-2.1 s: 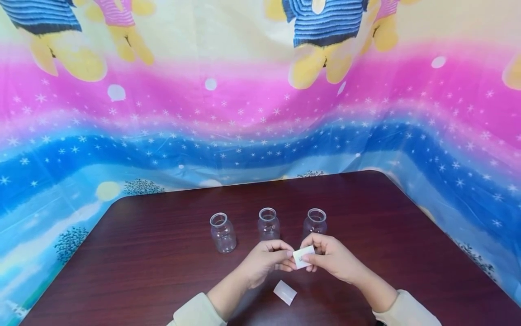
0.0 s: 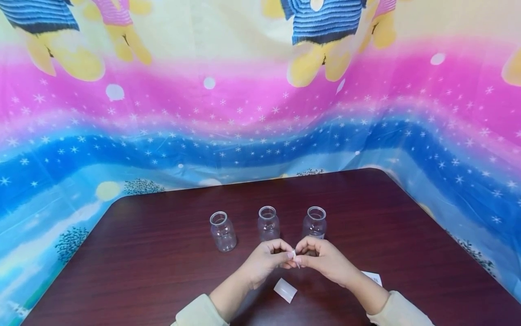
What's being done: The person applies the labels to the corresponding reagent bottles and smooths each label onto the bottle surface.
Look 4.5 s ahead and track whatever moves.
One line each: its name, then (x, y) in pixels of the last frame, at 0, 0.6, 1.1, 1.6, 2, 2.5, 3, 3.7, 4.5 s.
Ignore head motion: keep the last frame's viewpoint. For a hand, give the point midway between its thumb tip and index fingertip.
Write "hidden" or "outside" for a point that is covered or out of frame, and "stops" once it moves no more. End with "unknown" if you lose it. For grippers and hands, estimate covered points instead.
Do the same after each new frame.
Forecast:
white printed label: (296, 260) (297, 256) (299, 261) (299, 265) (296, 269) (286, 264) (283, 264) stops
blank label backing paper: hidden (291, 255) (288, 259) (287, 261) (285, 263) (273, 263) (265, 280) (260, 288) (260, 288)
left hand: (297, 257) (292, 255) (287, 254) (286, 257) (282, 258) (268, 261) (260, 276) (254, 274) (276, 260)
right hand: (298, 259) (299, 252) (302, 258) (301, 262) (302, 267) (294, 265) (291, 263) (287, 260) (286, 258)

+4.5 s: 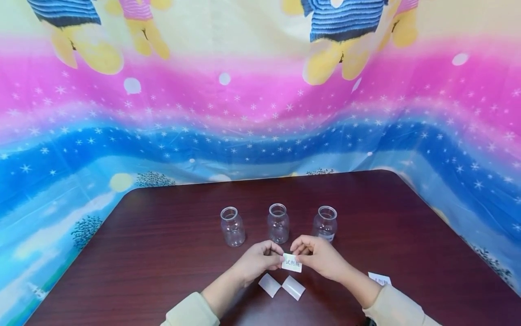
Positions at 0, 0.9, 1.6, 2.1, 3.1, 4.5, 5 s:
white printed label: (291, 263) (282, 249) (279, 243) (280, 238) (280, 237) stops
left hand: (286, 258) (278, 246) (275, 240) (277, 238) (276, 236) (275, 235) (273, 233)
right hand: (296, 256) (293, 248) (289, 242) (290, 238) (290, 234) (282, 220) (282, 220)

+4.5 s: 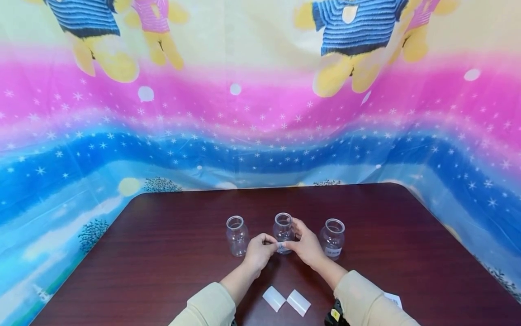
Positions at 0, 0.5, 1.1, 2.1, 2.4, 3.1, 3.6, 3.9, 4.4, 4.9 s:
right hand: (289, 230) (288, 230) (288, 230) (290, 233) (290, 236) (289, 236) (290, 237) (291, 236) (291, 232) (298, 241)

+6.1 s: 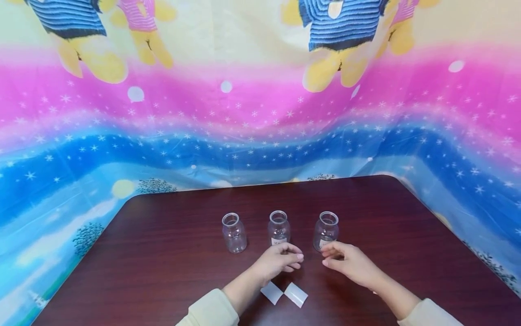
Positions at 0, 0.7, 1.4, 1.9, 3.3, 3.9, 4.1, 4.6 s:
white printed label: (385, 286) (385, 286) (385, 286) (385, 286) (378, 285) (377, 284) (375, 282) (362, 270)
left hand: (305, 256) (338, 270) (364, 285) (373, 287) (371, 281) (370, 281) (369, 278) (357, 268)
right hand: (325, 256) (358, 265) (385, 272) (399, 279) (393, 283) (386, 285) (383, 282) (371, 267)

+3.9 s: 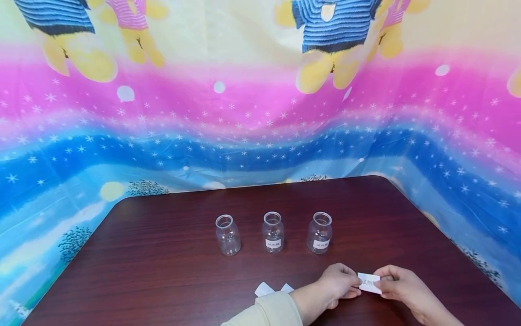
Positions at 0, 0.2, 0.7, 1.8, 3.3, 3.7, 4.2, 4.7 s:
white printed label: (370, 283) (368, 281) (355, 270) (315, 261) (293, 270) (288, 269) (288, 269) (289, 263)
left hand: (364, 280) (362, 277) (351, 267) (310, 258) (287, 269) (288, 267) (289, 268) (284, 261)
right hand: (378, 284) (376, 281) (364, 266) (322, 259) (297, 265) (293, 269) (290, 271) (293, 266)

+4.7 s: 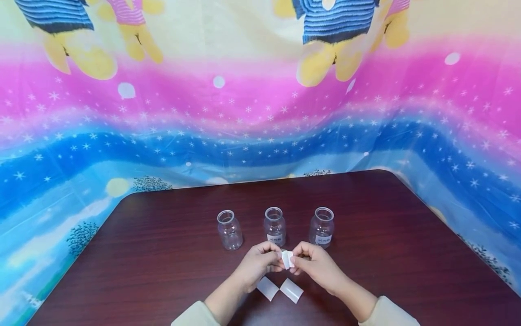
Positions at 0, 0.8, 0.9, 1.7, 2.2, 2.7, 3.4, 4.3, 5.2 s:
white printed label: (289, 259) (281, 262) (281, 262) (277, 263) (278, 266) (273, 265) (263, 269) (250, 264) (240, 255)
blank label backing paper: (284, 259) (273, 259) (272, 259) (268, 264) (263, 269) (253, 280) (249, 278) stops
left hand: (284, 257) (274, 255) (273, 255) (267, 262) (259, 267) (248, 276) (237, 274) (246, 262) (235, 255)
right hand: (294, 262) (287, 260) (287, 259) (283, 261) (281, 262) (279, 261) (265, 262) (252, 257) (249, 251)

